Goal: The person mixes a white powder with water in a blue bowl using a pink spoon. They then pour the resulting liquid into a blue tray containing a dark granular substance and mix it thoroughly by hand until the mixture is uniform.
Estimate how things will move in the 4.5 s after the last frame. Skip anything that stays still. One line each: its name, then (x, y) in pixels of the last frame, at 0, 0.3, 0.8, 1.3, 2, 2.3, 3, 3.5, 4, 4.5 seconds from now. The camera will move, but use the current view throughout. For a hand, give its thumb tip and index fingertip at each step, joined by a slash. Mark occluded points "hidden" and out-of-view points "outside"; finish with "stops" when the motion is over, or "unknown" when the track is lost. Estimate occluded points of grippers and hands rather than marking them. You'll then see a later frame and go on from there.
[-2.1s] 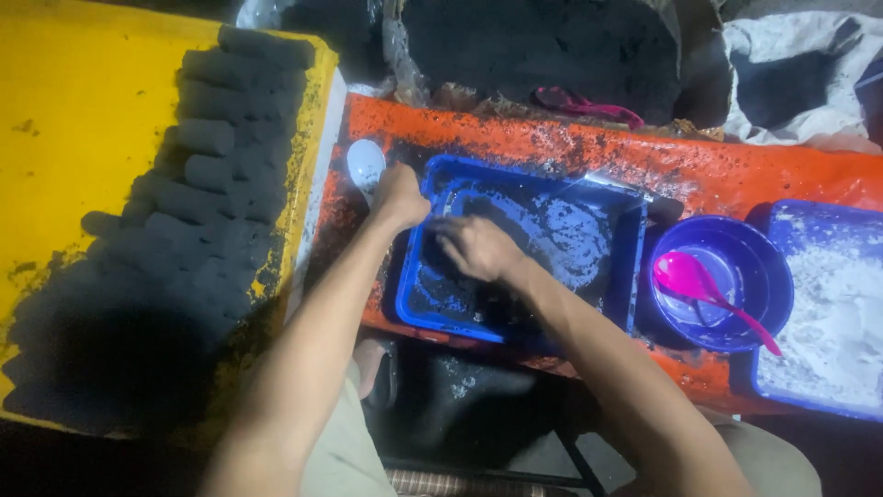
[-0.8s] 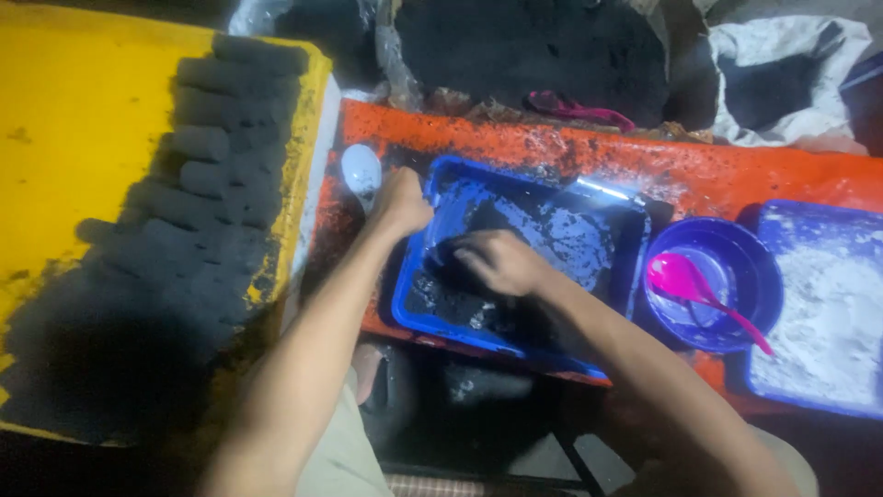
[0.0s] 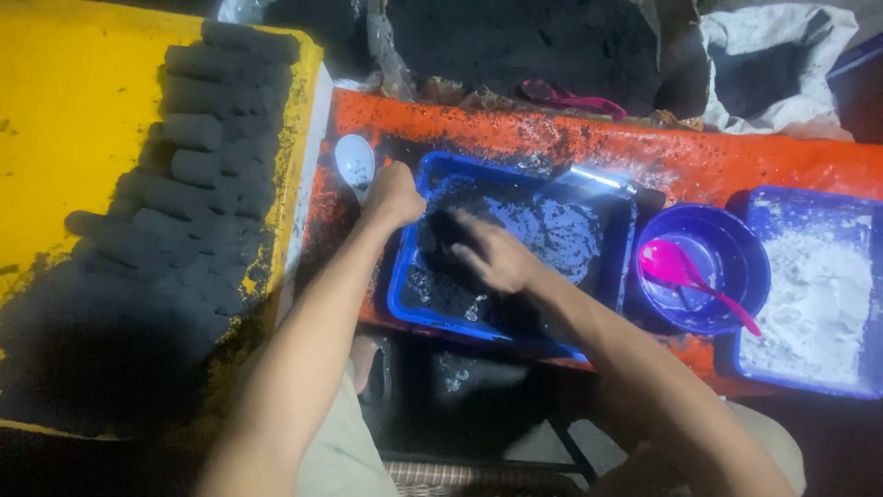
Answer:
blue mixing tray: (512, 254) (514, 257) (501, 276) (503, 276) (519, 263) stops
dark granular mixture: (462, 262) (459, 263) (458, 264) (450, 282) (478, 277) (468, 281) (483, 279) (490, 282) (489, 283) (476, 277)
left hand: (418, 203)/(411, 196) (419, 206)/(415, 196) (428, 201)/(420, 201) (424, 199)/(413, 206) (419, 202)/(412, 213) stops
right hand: (453, 250)/(455, 218) (454, 257)/(463, 214) (447, 278)/(461, 215) (427, 293)/(433, 251) (470, 319)/(459, 280) (470, 315)/(478, 251) (457, 307)/(442, 287) (511, 312)/(539, 252) (567, 306)/(577, 269) (463, 311)/(515, 285)

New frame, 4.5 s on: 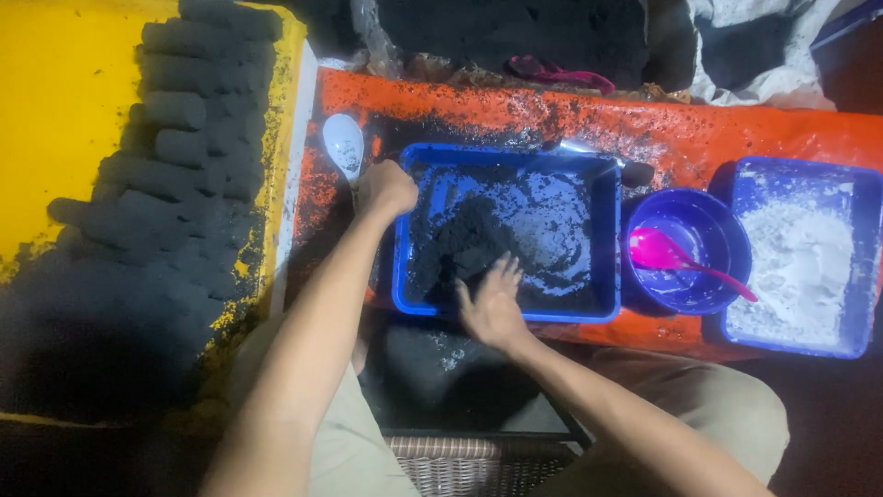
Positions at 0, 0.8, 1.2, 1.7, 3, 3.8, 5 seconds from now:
dark granular mixture: (466, 253) (443, 251) (447, 252) (449, 254) (510, 253) (499, 254) (499, 248)
left hand: (407, 185)/(398, 194) (405, 178)/(396, 189) (404, 182)/(395, 189) (407, 181)/(395, 186) (436, 180)/(432, 157) (482, 269)/(496, 223) (472, 266)/(474, 215)
right hand: (455, 286)/(505, 259) (414, 248)/(429, 206) (455, 199)/(478, 176) (416, 290)/(411, 232) (499, 277)/(506, 230) (498, 260)/(496, 240) (520, 296)/(523, 212)

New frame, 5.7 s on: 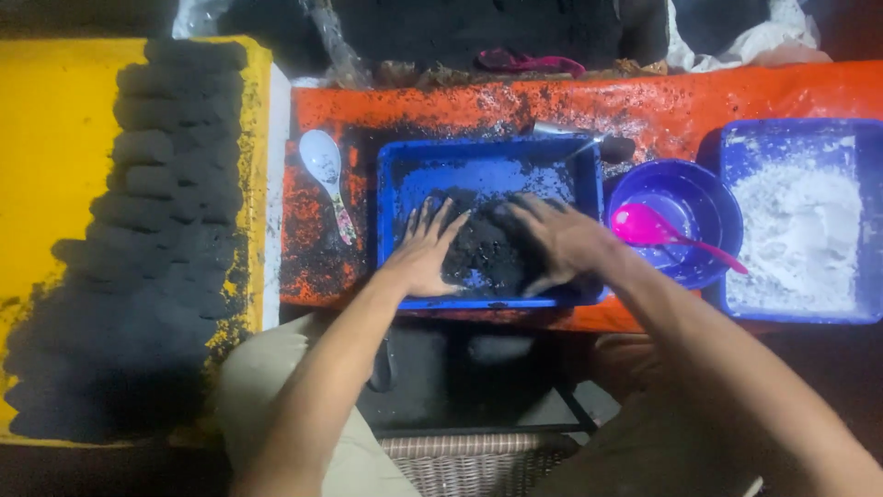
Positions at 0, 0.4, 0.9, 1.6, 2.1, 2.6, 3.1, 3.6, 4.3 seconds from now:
dark granular mixture: (486, 251) (477, 245) (469, 248) (456, 247) (456, 254) (458, 255) (462, 249) (475, 254) (477, 252)
left hand: (464, 296)/(465, 215) (415, 282)/(457, 212) (431, 253)/(461, 214) (409, 258)/(429, 209) (392, 283)/(422, 224) (390, 287)/(421, 223) (416, 285)/(422, 222) (445, 296)/(463, 228) (459, 243)/(466, 223)
right hand: (524, 299)/(510, 207) (534, 292)/(514, 210) (503, 278)/(488, 215) (468, 278)/(468, 220) (457, 286)/(452, 229) (463, 297)/(455, 229) (484, 288)/(483, 214) (466, 293)/(497, 209) (479, 254)/(481, 228)

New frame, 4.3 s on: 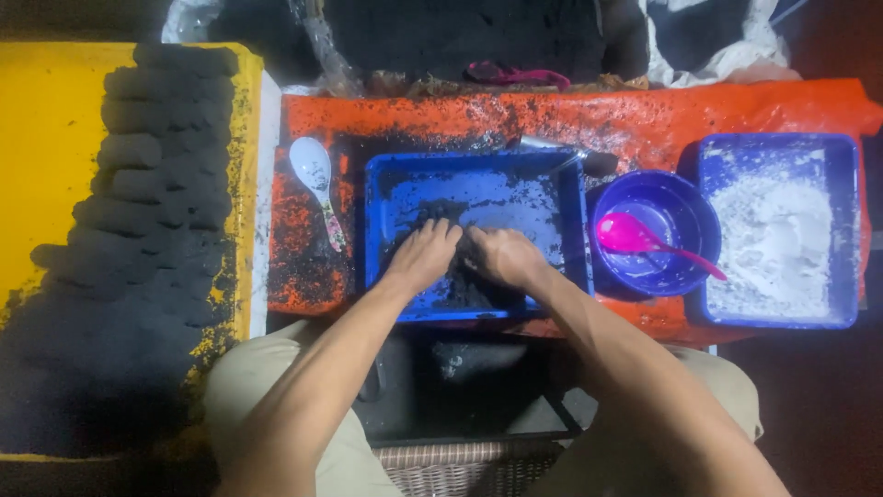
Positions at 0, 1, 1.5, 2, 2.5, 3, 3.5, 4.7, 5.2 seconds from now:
dark granular mixture: (466, 260) (480, 237) (483, 237) (481, 240) (484, 241) (479, 240) (483, 242) stops
left hand: (448, 251)/(455, 230) (452, 215)/(470, 193) (452, 214)/(453, 211) (452, 214)/(465, 190) (472, 204)/(462, 215) (448, 195)/(455, 198) (468, 209)/(466, 211) (454, 186)/(458, 186) (465, 204)/(468, 187)
right hand: (468, 262)/(470, 236) (514, 236)/(498, 206) (515, 213)/(515, 206) (508, 222)/(501, 190) (512, 206)/(521, 202) (507, 199)/(507, 197) (505, 188)/(509, 197) (514, 192)/(518, 194) (505, 207)/(500, 180)

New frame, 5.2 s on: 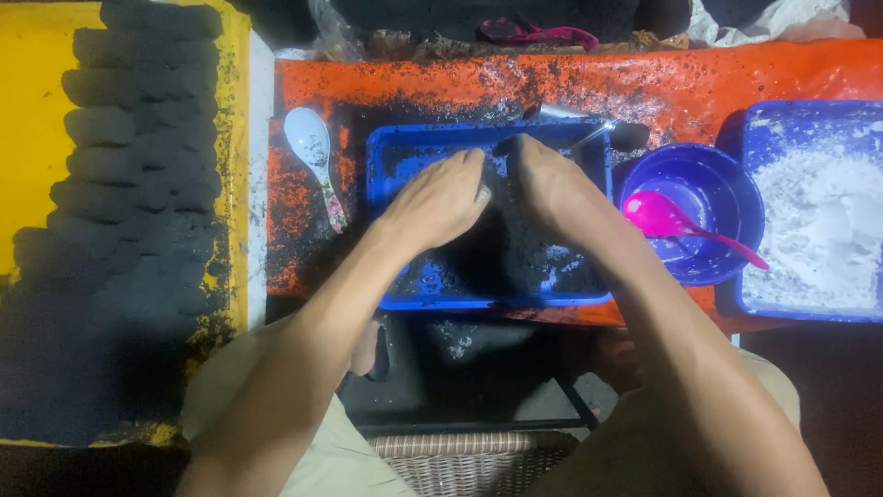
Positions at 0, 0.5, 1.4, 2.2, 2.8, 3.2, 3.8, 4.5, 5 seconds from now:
dark granular mixture: (497, 235) (489, 236) (487, 238) (476, 235) (479, 223) (496, 230) (503, 241) (502, 240) (495, 236)
left hand: (476, 187)/(480, 166) (463, 177)/(448, 187) (459, 205)/(459, 198) (470, 282)/(471, 201) (460, 221)/(460, 208) (453, 223)/(465, 181) (475, 187)/(465, 192) (475, 176)/(469, 197) (460, 181)/(477, 158)
right hand: (522, 190)/(517, 158) (513, 163)/(528, 187) (527, 215)/(525, 182) (476, 270)/(483, 194) (498, 230)/(498, 202) (520, 204)/(520, 172) (541, 175)/(549, 170) (530, 164)/(539, 176) (528, 183)/(530, 169)

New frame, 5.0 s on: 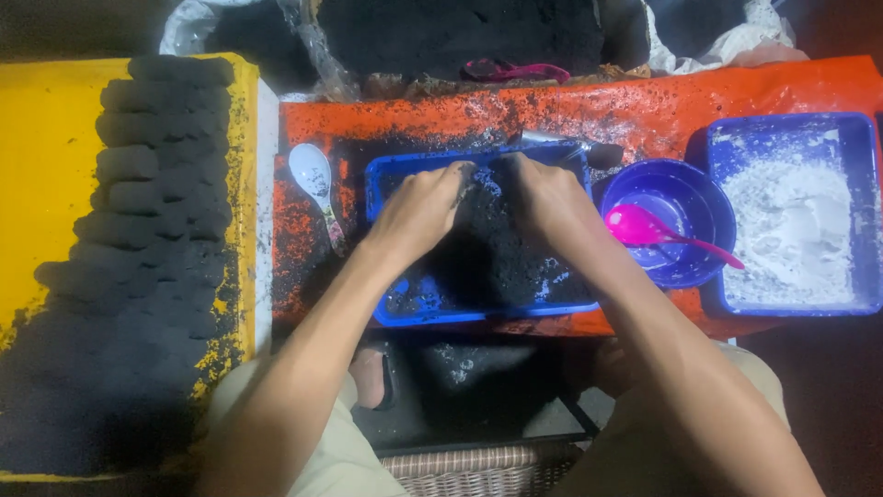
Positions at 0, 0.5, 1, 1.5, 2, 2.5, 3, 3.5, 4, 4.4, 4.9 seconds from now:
dark granular mixture: (486, 243) (487, 246) (482, 241) (482, 238) (479, 242) (477, 241) (471, 238) (468, 242) (467, 238) (465, 239) (471, 244)
left hand: (451, 195)/(465, 174) (464, 194)/(471, 175) (447, 181)/(449, 180) (435, 206)/(456, 163) (453, 188)/(442, 204) (426, 206)/(441, 192) (418, 230)/(416, 230) (373, 210)/(368, 164) (372, 205)/(372, 169) stops
right hand: (512, 194)/(513, 181) (508, 174)/(511, 181) (515, 202)/(520, 185) (495, 184)/(498, 159) (497, 176)/(512, 198) (505, 189)/(507, 190) (451, 277)/(451, 238) (415, 299)/(424, 302) (426, 305)/(442, 309) (422, 276)/(413, 253) (402, 306)/(407, 309)

